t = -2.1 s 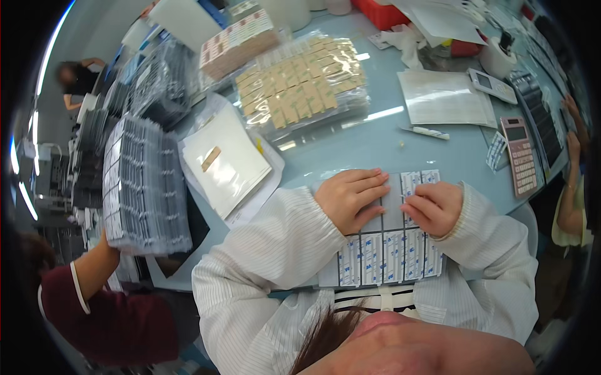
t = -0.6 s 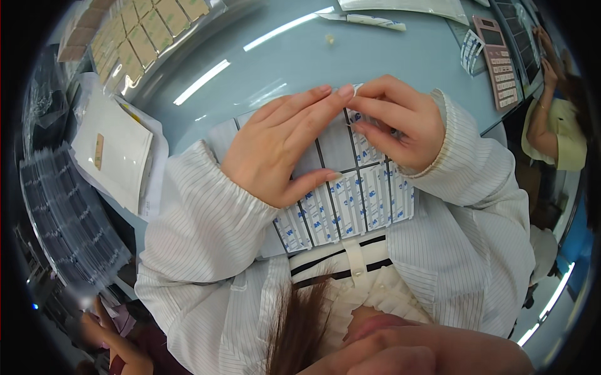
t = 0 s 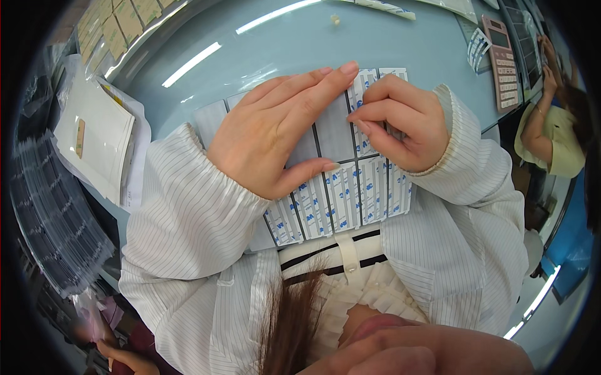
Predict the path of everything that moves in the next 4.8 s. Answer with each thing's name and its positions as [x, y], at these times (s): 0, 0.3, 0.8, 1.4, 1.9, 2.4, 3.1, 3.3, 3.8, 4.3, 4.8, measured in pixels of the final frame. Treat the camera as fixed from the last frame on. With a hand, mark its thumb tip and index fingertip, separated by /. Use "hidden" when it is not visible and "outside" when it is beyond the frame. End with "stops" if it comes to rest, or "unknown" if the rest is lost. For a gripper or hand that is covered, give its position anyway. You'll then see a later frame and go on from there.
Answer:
small yellowish wad of adhesive scrap: [335, 21] [335, 21] [335, 21] [335, 21] [349, 23] hidden hidden hidden hidden hidden hidden
thin white tape strip: [362, 107] [363, 122] hidden hidden hidden hidden hidden hidden hidden hidden hidden
right hand: [365, 124]/[362, 118] [373, 137]/[372, 129] [369, 121]/[365, 108] [342, 20]/[340, 11] [361, 25]/[351, 2] [521, 103]/[511, 88] [462, 147]/[465, 150] [507, 145]/[506, 144] [341, 114]/[334, 99] [345, 114]/[347, 108] [355, 113]/[357, 112]

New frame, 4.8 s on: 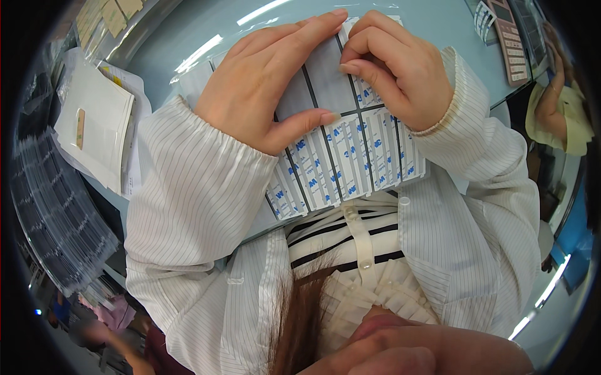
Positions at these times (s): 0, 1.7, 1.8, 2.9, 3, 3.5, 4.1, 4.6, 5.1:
right hand: [354, 63]/[355, 61] [376, 71]/[369, 67] [376, 72]/[369, 67] [387, 88]/[382, 77] [388, 88]/[383, 76] [388, 92]/[380, 77] [384, 103]/[378, 90] [371, 115]/[380, 97] [381, 100]/[387, 94]

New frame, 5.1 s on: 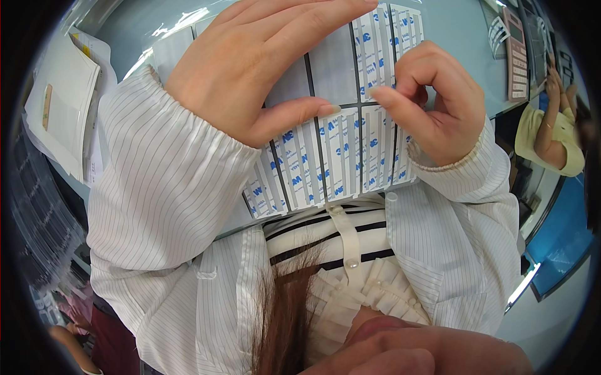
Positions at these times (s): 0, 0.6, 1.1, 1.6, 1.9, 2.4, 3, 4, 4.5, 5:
left hand: [319, 100]/outside [323, 100]/outside [316, 91]/outside [320, 91]/outside [312, 102]/[352, 2] [319, 96]/outside [319, 102]/outside unknown
right hand: [382, 94]/[392, 90] [385, 109]/[372, 91] [388, 121]/[369, 92] [379, 98]/[368, 83] [390, 111]/[371, 90] [379, 98]/[374, 81] [394, 120]/[366, 85] [386, 93]/[366, 77] [392, 124]/[362, 86] [377, 91]/[366, 79]

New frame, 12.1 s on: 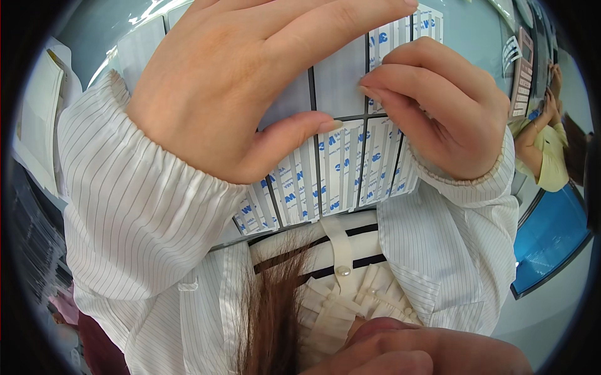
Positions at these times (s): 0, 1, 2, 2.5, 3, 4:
left hand: [294, 88]/[377, 3] [311, 113]/[388, 11] [303, 109]/[402, 4] [303, 114]/[390, 4] [307, 114]/[387, 3] [302, 110]/[383, 4]
right hand: [383, 91]/[376, 79] [379, 106]/[382, 89] [367, 88]/[364, 77] [371, 86]/[371, 76] [361, 84]/[363, 80] [374, 54]/[377, 45]

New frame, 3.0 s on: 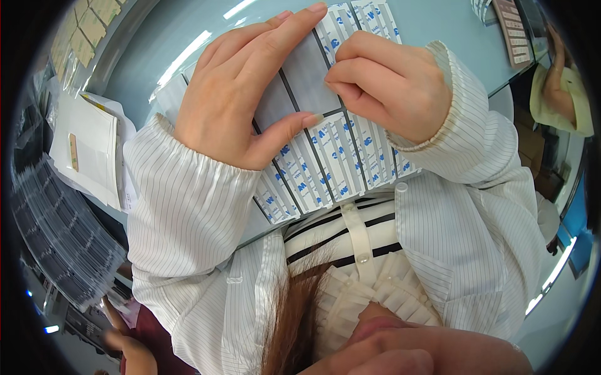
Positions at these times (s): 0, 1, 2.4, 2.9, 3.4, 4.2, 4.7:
left hand: [303, 117]/[318, 12] [302, 115]/[317, 14] [291, 87]/[286, 6] [146, 38]/[165, 3] [131, 83]/[129, 46] unknown
right hand: [341, 81]/[337, 77] [342, 53]/[336, 45] [462, 28]/[459, 20] [463, 87]/[458, 91] [452, 90]/[449, 94] [337, 117]/[318, 70] [365, 114]/[350, 71]

